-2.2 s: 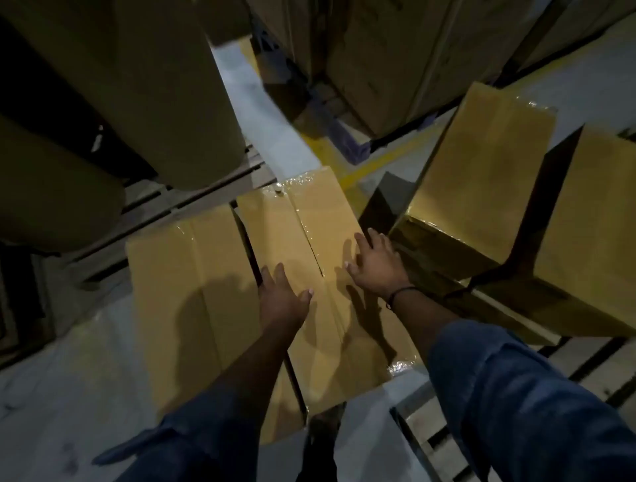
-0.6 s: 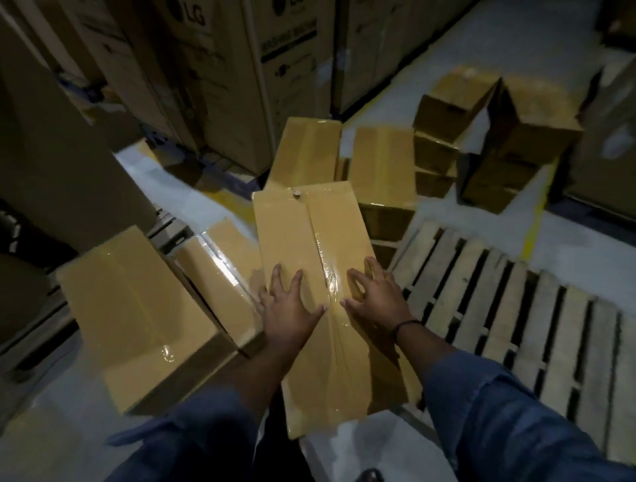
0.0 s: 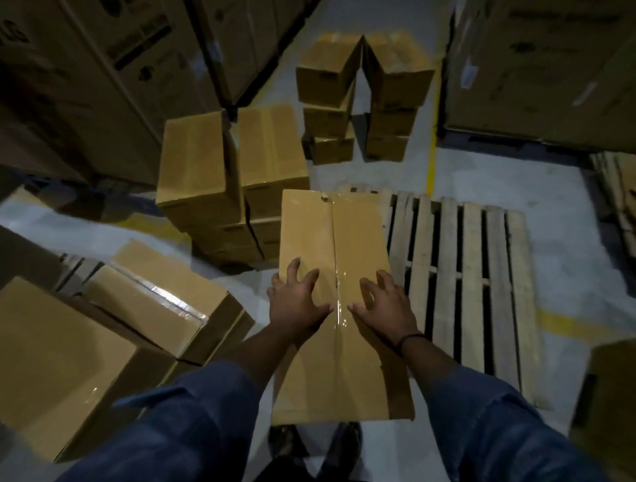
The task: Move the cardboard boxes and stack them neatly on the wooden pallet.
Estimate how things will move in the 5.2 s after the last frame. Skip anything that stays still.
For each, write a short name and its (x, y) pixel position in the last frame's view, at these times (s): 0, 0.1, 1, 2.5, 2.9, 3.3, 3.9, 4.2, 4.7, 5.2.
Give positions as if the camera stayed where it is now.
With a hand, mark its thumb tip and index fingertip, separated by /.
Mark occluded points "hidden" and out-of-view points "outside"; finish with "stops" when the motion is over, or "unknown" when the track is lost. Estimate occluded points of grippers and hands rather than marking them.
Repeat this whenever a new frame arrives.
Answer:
taped cardboard box with a small hole: (336, 303) (341, 301) (327, 277) (321, 290) (321, 288) (323, 286) (324, 286) (324, 286) (324, 279) (326, 280)
left hand: (336, 306)/(316, 269) (338, 310)/(323, 271) (315, 292)/(318, 264) (285, 330)/(298, 321) (287, 328)/(298, 318) (288, 334)/(299, 319) (293, 330)/(288, 309) (294, 331)/(289, 312) (295, 319)/(290, 302) (295, 324)/(285, 300)
right hand: (349, 305)/(363, 281) (353, 307)/(367, 283) (329, 290)/(342, 275) (337, 350)/(334, 329) (337, 347)/(334, 326) (341, 349)/(337, 331) (319, 340)/(349, 322) (324, 342)/(345, 324) (325, 329)/(350, 313) (327, 332)/(344, 316)

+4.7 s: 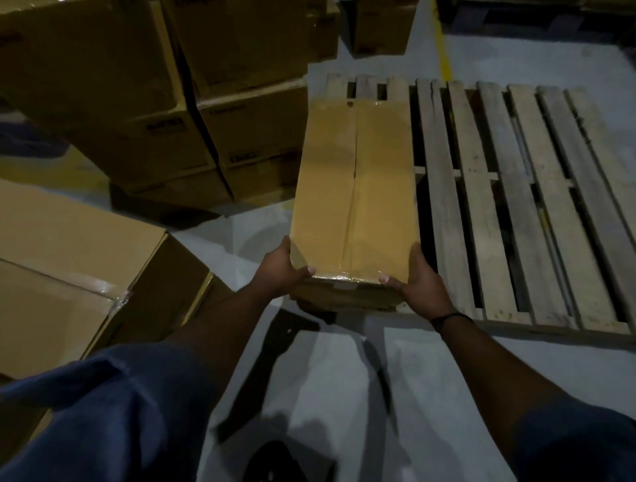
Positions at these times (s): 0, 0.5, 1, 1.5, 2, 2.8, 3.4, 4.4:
left hand: (315, 268)/(298, 241) (316, 279)/(288, 239) (324, 276)/(296, 238) (323, 276)/(300, 242) (325, 273)/(300, 224) outside unknown
right hand: (379, 277)/(417, 241) (383, 280)/(406, 249) (391, 278)/(410, 250) (390, 282)/(409, 254) (371, 274)/(395, 231) outside outside outside

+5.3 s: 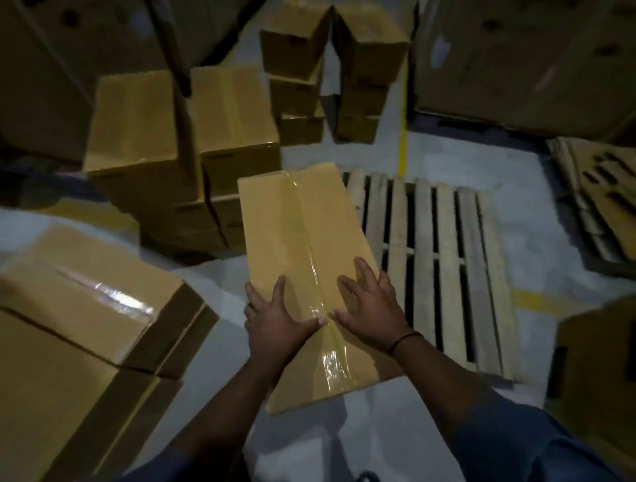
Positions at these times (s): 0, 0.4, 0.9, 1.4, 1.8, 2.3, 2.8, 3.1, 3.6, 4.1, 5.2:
taped cardboard box: (313, 278) (410, 315) (396, 289) (385, 272) (379, 275) (380, 274) (379, 280) (378, 281) (378, 278) (379, 277) (394, 258)
left hand: (329, 317)/(281, 274) (414, 355)/(387, 297) (388, 319)/(375, 275) (378, 298)/(364, 259) (371, 288)/(353, 261) (348, 333)/(342, 297) (333, 333)/(339, 309) (333, 332)/(337, 310) (332, 329)/(336, 309) (333, 331)/(336, 311) (406, 304)/(405, 283)
right hand: (332, 312)/(342, 278) (421, 355)/(435, 324) (398, 322)/(413, 303) (390, 300)/(399, 283) (390, 298)/(399, 280) (390, 317)/(397, 299) (397, 347)/(398, 338) (397, 345)/(396, 339) (397, 341)/(397, 337) (399, 342)/(397, 338) (427, 306)/(428, 291)

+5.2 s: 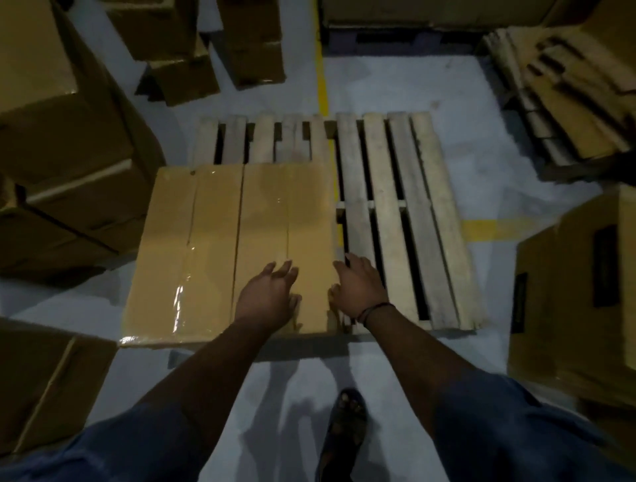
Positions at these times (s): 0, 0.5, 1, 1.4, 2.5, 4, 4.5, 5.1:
taped cardboard box: hidden outside outside outside outside outside (566, 181) (411, 208)
left hand: (300, 293)/(298, 261) (498, 255)/(490, 230) outside outside outside outside (518, 242)/(491, 200) (401, 275)/(378, 252)
right hand: (336, 284)/(339, 261) (527, 228)/(520, 217) outside outside outside outside (576, 272)/(587, 265) (444, 271)/(451, 256)

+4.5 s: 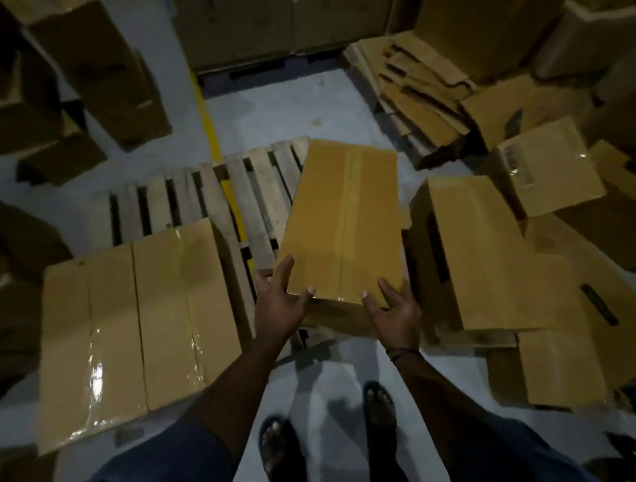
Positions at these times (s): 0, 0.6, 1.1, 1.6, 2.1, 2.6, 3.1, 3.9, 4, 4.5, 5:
taped cardboard box: (348, 224) (272, 254) (272, 267) (273, 267) (268, 272) (269, 273) (269, 275) (269, 279) (270, 280) (269, 276) (273, 275)
left hand: (314, 286)/(292, 257) (270, 317)/(247, 303) (268, 345)/(258, 337) (261, 345)/(248, 334) (253, 363)/(247, 342) (241, 381)/(247, 344) (239, 371)/(247, 348) (246, 367)/(247, 348) (246, 365)/(245, 336) (249, 372)/(243, 333) (265, 359)/(248, 331)
right hand: (362, 294)/(378, 281) (306, 301)/(314, 283) (314, 329)/(320, 316) (308, 313)/(311, 284) (309, 323)/(307, 293) (313, 324)/(307, 297) (313, 324)/(307, 298) (302, 334)/(305, 318) (299, 330)/(305, 310) (288, 318)/(312, 293) (296, 323)/(315, 292)

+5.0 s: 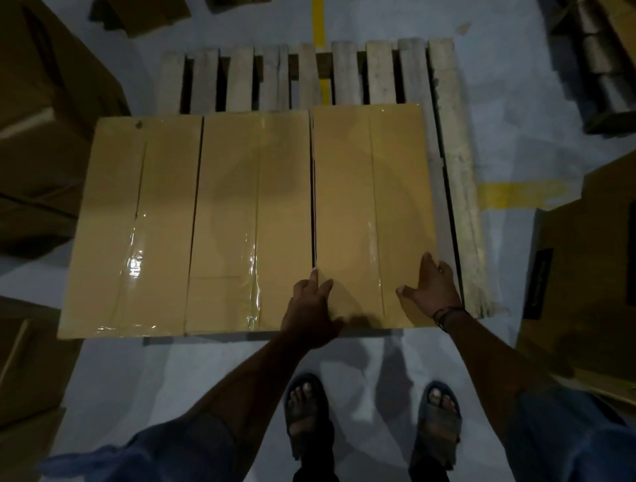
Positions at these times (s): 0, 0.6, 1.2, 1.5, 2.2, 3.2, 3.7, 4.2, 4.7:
left hand: (346, 323)/(329, 277) (333, 322)/(325, 284) (336, 317)/(331, 273) (390, 300)/(381, 252) outside outside outside outside outside
right hand: (395, 288)/(430, 255) (403, 303)/(426, 257) (398, 293)/(417, 258) (450, 285)/(468, 249) outside outside outside outside outside

